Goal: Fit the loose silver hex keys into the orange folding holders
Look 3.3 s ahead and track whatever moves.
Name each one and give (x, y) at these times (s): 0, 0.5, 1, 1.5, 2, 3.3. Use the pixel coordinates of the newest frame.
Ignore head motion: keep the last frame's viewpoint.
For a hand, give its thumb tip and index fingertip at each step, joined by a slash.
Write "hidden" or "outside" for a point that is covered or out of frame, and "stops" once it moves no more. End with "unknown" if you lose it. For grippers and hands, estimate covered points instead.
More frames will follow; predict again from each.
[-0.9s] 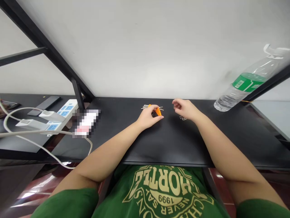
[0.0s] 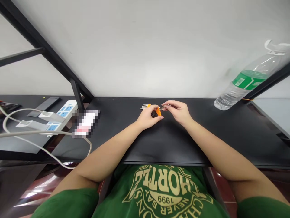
silver hex key: hidden hidden hidden (182, 114) (172, 106) hidden
right hand: (165, 106)/(163, 106) (162, 111)/(158, 110) (167, 109)/(161, 106) (186, 115)/(183, 115) (173, 110)/(173, 108) (162, 113)/(157, 110)

